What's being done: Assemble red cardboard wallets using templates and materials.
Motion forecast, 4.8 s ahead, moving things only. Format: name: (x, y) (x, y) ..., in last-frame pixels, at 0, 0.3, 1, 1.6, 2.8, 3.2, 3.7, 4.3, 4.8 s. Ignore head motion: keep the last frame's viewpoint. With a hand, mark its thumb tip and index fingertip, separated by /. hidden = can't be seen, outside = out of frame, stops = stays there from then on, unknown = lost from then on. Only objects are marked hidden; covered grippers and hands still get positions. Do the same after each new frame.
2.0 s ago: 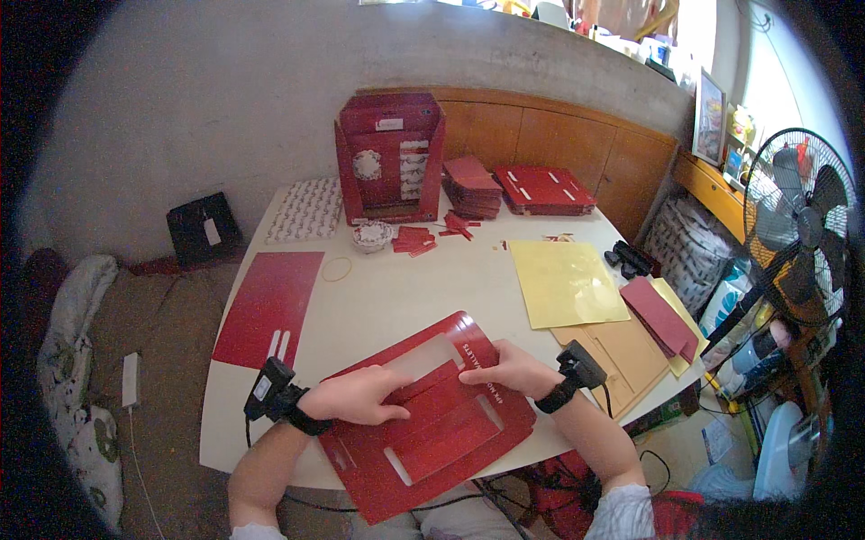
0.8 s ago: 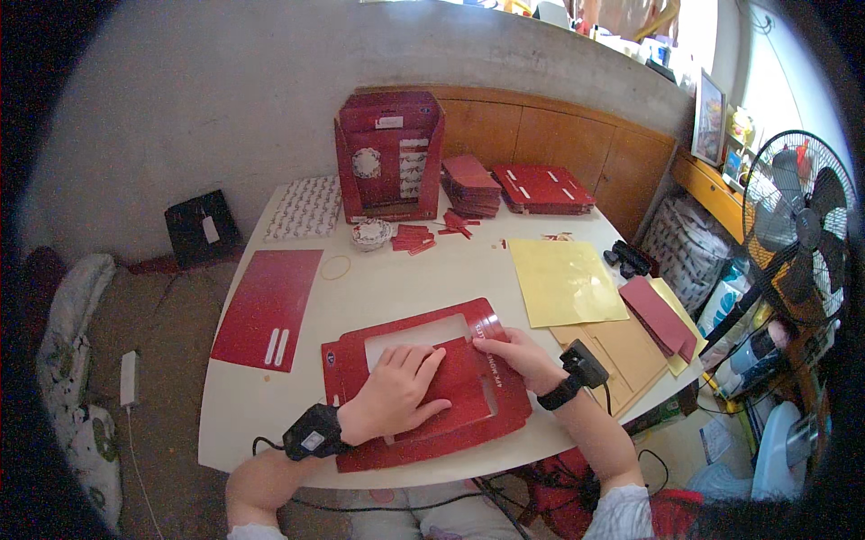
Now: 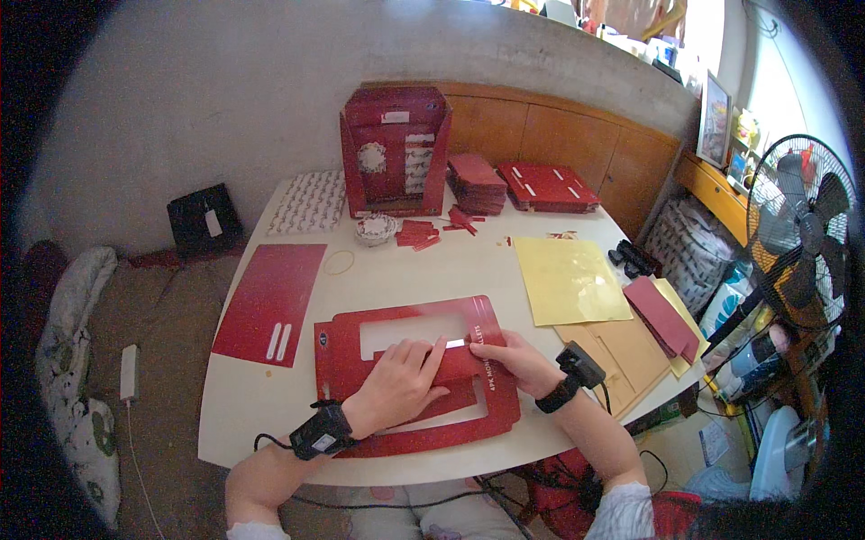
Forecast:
left hand: (442, 392)/(441, 339) (432, 381)/(432, 336) (415, 369)/(419, 334) (417, 365)/(426, 338) (416, 374)/(409, 329) (432, 380)/(413, 328) (415, 363)/(423, 343) (415, 364)/(422, 344) (419, 366)/(430, 346)
right hand: (470, 346)/(464, 341) (475, 334)/(476, 326) (466, 358)/(470, 357) (462, 365)/(463, 362) (460, 366)/(457, 352) (455, 371)/(459, 359) (463, 367)/(459, 355) (457, 379)/(453, 363) (457, 381)/(449, 367)

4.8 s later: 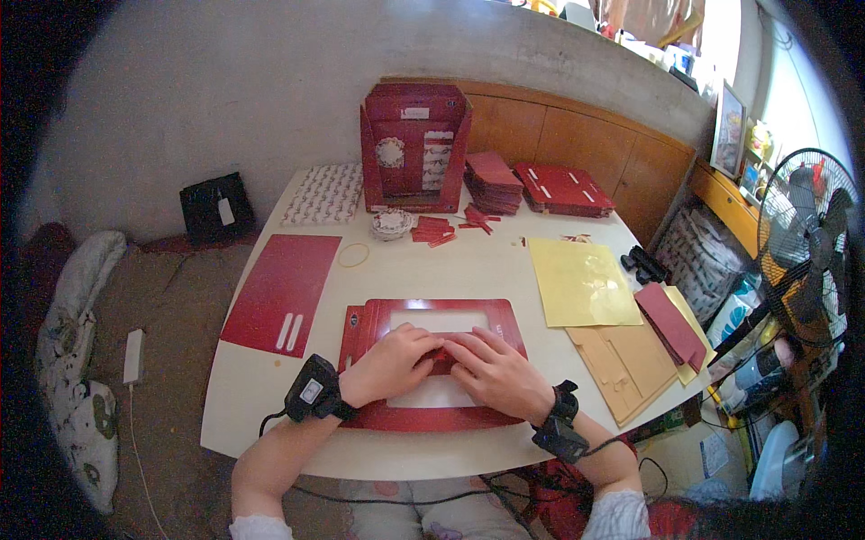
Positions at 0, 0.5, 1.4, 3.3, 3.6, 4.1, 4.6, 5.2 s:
red cardboard wallet sleeve with window cutouts: (437, 360) (434, 363) (435, 365) (435, 344) (431, 343) (433, 346) (425, 347) (418, 352)
left hand: (429, 362)/(441, 342) (430, 359)/(445, 340) (435, 363)/(445, 348) (426, 350)/(430, 343) (435, 365)/(433, 344) (433, 363)/(447, 332) (438, 359)/(442, 334) (422, 351)/(422, 316)
right hand: (467, 378)/(460, 364) (468, 376)/(464, 364) (467, 376)/(465, 364) (500, 330)/(486, 308) (495, 338)/(483, 329) (495, 338)/(485, 333) (486, 346)/(478, 338) (476, 351)/(468, 344)

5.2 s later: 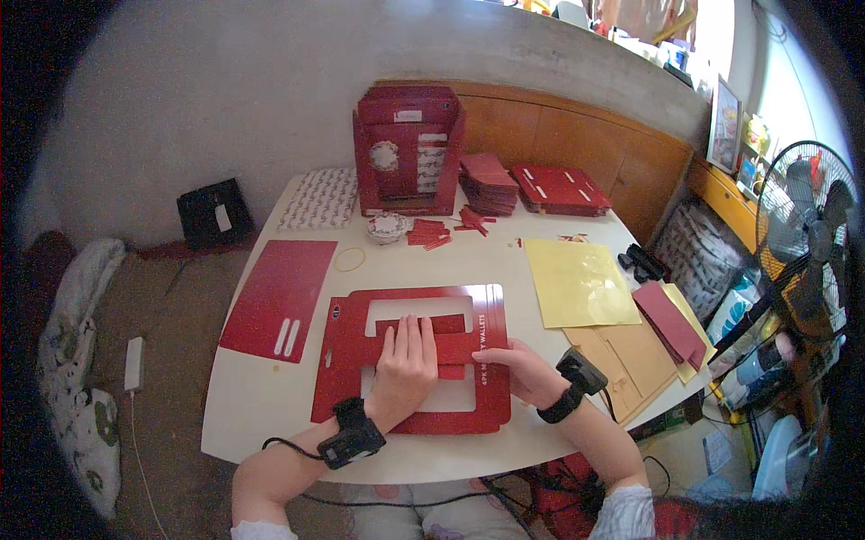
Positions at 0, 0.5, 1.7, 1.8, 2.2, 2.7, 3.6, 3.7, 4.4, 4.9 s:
red cardboard wallet sleeve with window cutouts: (416, 355) (417, 360) (421, 346) (422, 347) (427, 344) (427, 347) (431, 350) (431, 351) (440, 353) (440, 360)
left hand: (420, 354)/(419, 319) (424, 357)/(425, 323) (391, 339)/(390, 306) (391, 339)/(392, 307) (400, 339)/(404, 312) (412, 346)/(416, 334) (398, 348)/(400, 339) (397, 351)/(399, 341) (418, 367)/(422, 328) (415, 372)/(434, 337)
right hand: (474, 353)/(466, 346) (474, 354)/(468, 347) (483, 347)/(474, 337) (483, 348)/(475, 339) (490, 344)/(481, 334) (486, 341)/(477, 334) (491, 338)/(483, 335) (493, 337)/(484, 336) (485, 342)/(495, 302) (483, 363)/(465, 335)

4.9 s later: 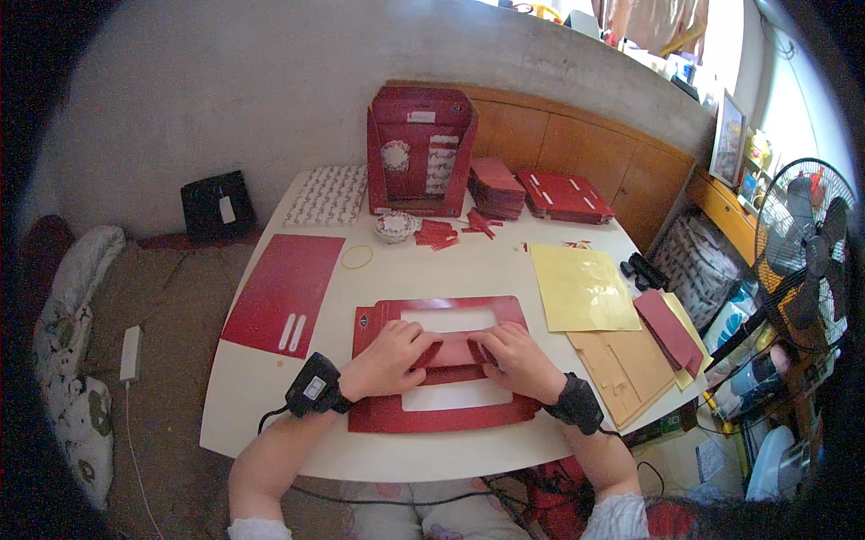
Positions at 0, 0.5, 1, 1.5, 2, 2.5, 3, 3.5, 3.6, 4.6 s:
left hand: (419, 371)/(439, 337) (425, 374)/(444, 343) (428, 367)/(441, 346) (427, 366)/(430, 356) (428, 366)/(427, 360) (434, 374)/(428, 359) (420, 367)/(423, 360) (419, 356)/(422, 348) (413, 346)/(418, 338) (405, 342)/(400, 339)
right hand: (487, 364)/(471, 336) (485, 367)/(467, 340) (483, 365)/(469, 341) (475, 362)/(473, 355) (475, 363)/(475, 358) (475, 365)/(472, 354) (474, 365)/(473, 353) (475, 364)/(473, 352) (475, 364)/(473, 352) (488, 351)/(493, 345)

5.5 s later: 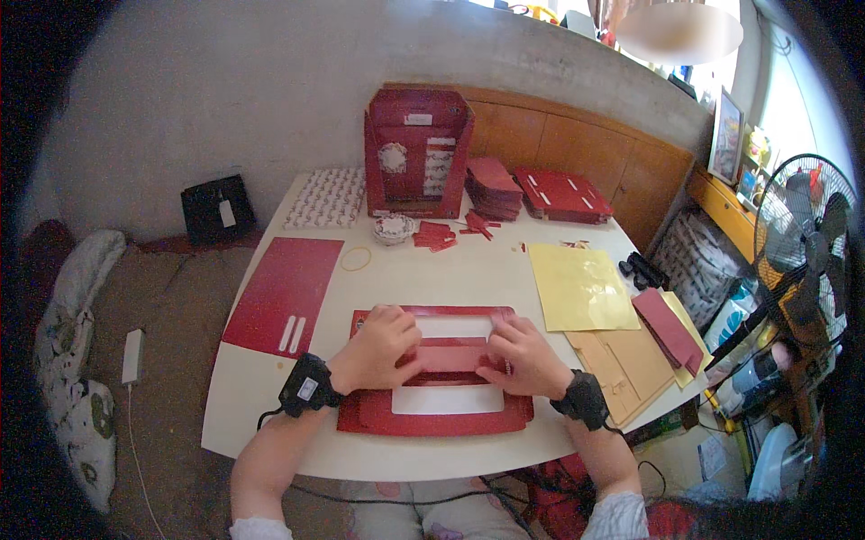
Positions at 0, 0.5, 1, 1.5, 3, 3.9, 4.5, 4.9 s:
red cardboard wallet sleeve with window cutouts: (439, 367) (436, 363) (432, 361) (432, 360) (429, 365) (425, 338) stops
left hand: (415, 353)/(408, 345) (405, 378)/(407, 364) (395, 370)/(394, 364) (397, 370)/(393, 365) (430, 365)/(427, 361) (401, 339)/(398, 330) (450, 399)/(452, 342) (451, 398)/(449, 341)
right hand: (487, 367)/(493, 352) (489, 370)/(490, 362) (482, 362)/(487, 360) (482, 356)/(487, 353) (465, 367)/(466, 363) (506, 339)/(500, 325) (476, 376)/(466, 356) (471, 380)/(462, 356)

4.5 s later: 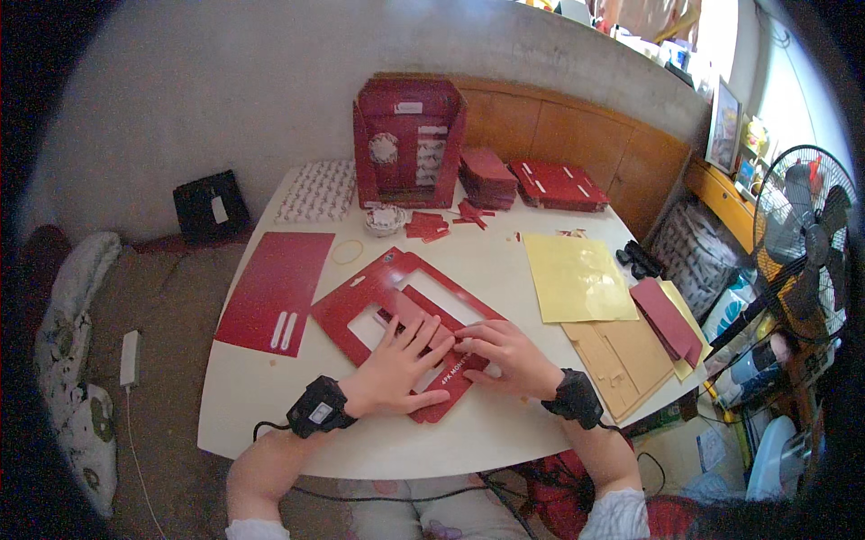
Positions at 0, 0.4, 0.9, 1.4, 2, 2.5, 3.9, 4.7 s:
red cardboard wallet sleeve with window cutouts: (412, 331) (413, 332) (412, 331) (410, 338) (409, 341) (411, 342) (442, 334) (463, 329)
left hand: (444, 393)/(445, 335) (446, 392)/(442, 334) (444, 397)/(443, 334) (431, 366)/(426, 323) (355, 297)/(343, 273) (392, 324)/(395, 312) (387, 313)/(359, 294) (418, 341)/(416, 322)
right hand: (470, 369)/(460, 350) (465, 373)/(456, 349) (467, 375)/(455, 349) (460, 392)/(445, 361) (453, 398)/(438, 373) (467, 390)/(456, 354) (503, 331)/(505, 313) (518, 321)/(519, 298)

